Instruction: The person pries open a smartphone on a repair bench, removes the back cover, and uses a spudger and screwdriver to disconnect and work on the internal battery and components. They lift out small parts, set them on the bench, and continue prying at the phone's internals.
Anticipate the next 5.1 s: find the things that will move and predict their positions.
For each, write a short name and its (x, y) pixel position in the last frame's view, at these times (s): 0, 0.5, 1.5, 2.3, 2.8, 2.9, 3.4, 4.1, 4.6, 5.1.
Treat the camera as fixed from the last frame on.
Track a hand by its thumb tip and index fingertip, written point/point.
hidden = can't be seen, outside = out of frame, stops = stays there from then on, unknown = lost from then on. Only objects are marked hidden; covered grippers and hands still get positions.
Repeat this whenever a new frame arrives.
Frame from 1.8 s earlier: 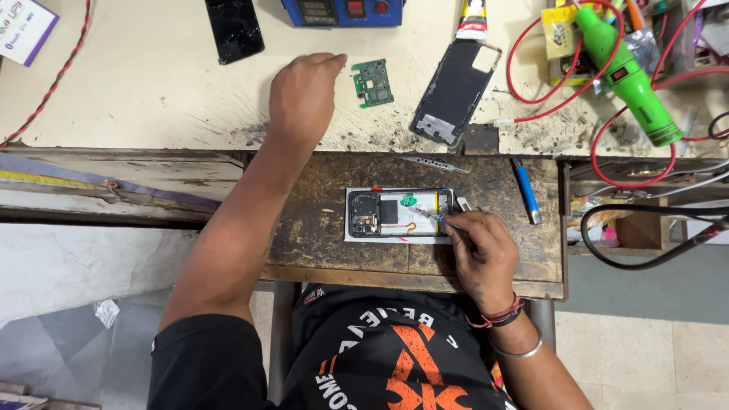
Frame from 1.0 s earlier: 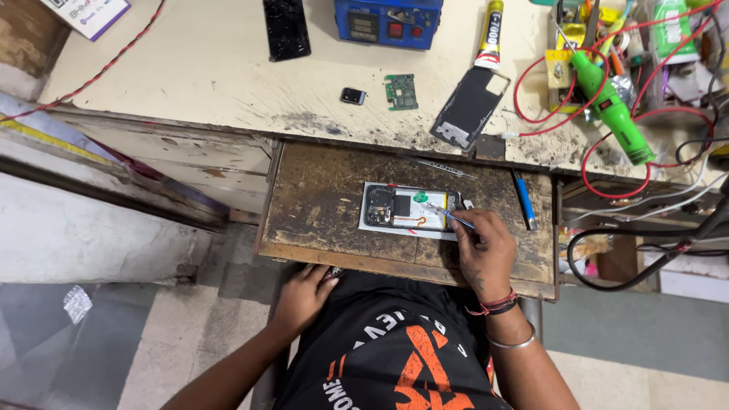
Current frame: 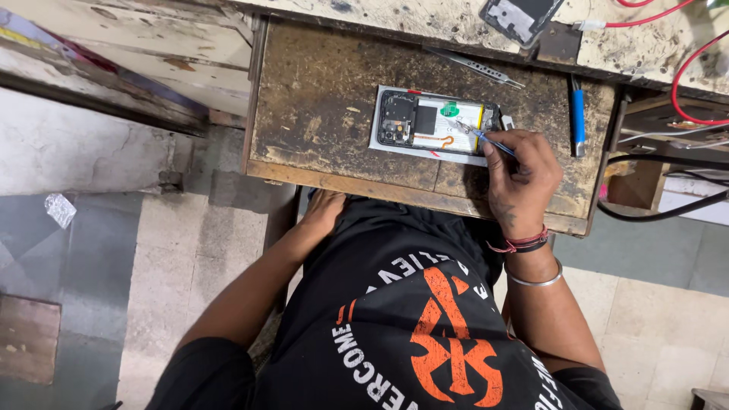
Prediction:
small circuit board with yellow packet: hidden hidden hidden (295, 222) (149, 105) (129, 69) (116, 34) (113, 154) (175, 43) (182, 118)
cream wooden drawer: (142, 28) (142, 28) (142, 28) (142, 28) (142, 28) (142, 28) (116, 12) (99, 97) stops
left hand: (352, 192)/(360, 176) (362, 172)/(355, 149) (354, 179)/(346, 169) (294, 221)/(302, 200) (124, 68)/(125, 40) (97, 23)/outside outside (107, 124)/(91, 98) (169, 31)/(166, 17) (185, 118)/(187, 102)

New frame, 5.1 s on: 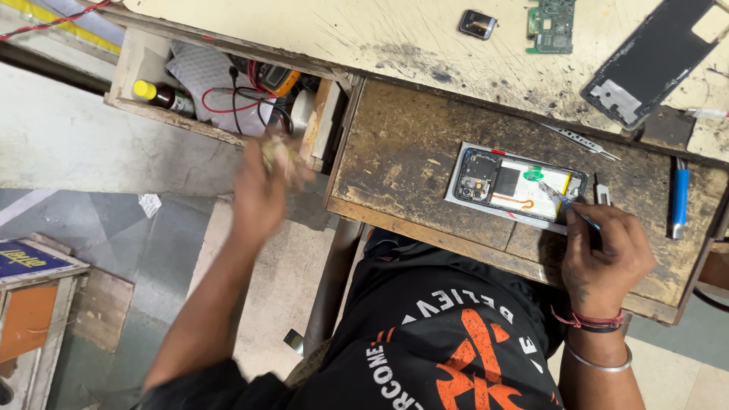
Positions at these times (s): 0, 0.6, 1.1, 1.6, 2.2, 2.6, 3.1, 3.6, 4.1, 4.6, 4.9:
small blue screwdriver: (572, 206) (567, 203) (564, 204) (567, 211) (564, 211) (558, 216) (560, 217) (563, 218) (580, 210) (600, 200) (592, 194)
cream wooden drawer: (214, 130) (214, 130) (214, 130) (214, 130) (217, 135) (235, 128) (267, 94) (284, 78) (288, 78) (342, 60) (342, 60)
left hand: (284, 156)/(287, 141) (382, 243)/(392, 226) (424, 220)/(427, 208) (400, 260)/(397, 242) (285, 144)/(256, 101) (282, 134)/(241, 79) (300, 73)/(277, 31) (305, 59)/(290, 24) (305, 61)/(287, 22) (401, 155)/(405, 137) (474, 215)/(493, 142)
right hand: (577, 216)/(579, 213) (569, 209)/(576, 203) (570, 212)/(574, 206) (572, 221)/(579, 217) (573, 222)/(579, 224) (569, 228)/(573, 230) (570, 227)/(577, 230) (572, 226)/(580, 230) (593, 224)/(592, 225) (603, 242)/(589, 216) (591, 230)/(589, 213)

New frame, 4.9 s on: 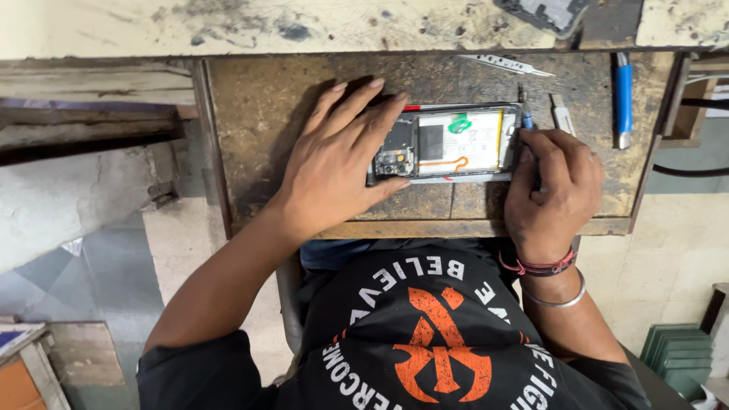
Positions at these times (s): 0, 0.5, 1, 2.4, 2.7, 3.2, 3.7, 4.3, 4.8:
opened smartphone: (444, 142) (452, 158) (453, 188) (437, 190) (434, 181) (421, 191) (410, 187) (406, 173) (411, 173)
small blue screwdriver: (526, 117) (559, 135) stops
left hand: (403, 184)/(398, 91) (402, 192)/(429, 132) (426, 274)/(456, 154) (441, 180)/(457, 140) (418, 179)/(463, 132) (412, 195)/(467, 135) (407, 212)/(456, 140) (409, 204)/(448, 118) (404, 197)/(448, 118)
right hand: (532, 156)/(527, 141) (502, 163)/(529, 136) (545, 175)/(552, 167) (490, 219)/(503, 194) (502, 205)/(502, 191) (496, 203)/(501, 193) (499, 197)/(500, 192) (488, 172)/(500, 158) (489, 175)/(494, 151)

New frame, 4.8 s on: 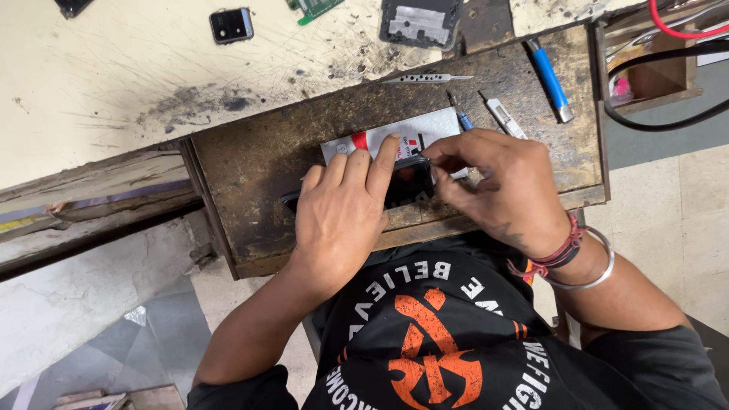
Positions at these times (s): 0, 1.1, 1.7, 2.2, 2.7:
opened smartphone: (364, 188) (361, 185) (360, 188) (355, 187) (320, 192)
SIM card tray: hidden (419, 153) (415, 155) (442, 111) outside
left hand: (381, 211)/(391, 134) (381, 217)/(379, 130) (380, 220)/(380, 135) (372, 223)/(341, 132) (308, 181)/(362, 151)
right hand: (437, 174)/(434, 153) (426, 164)/(423, 145) (421, 164)/(422, 152) (458, 102)/(458, 92) outside

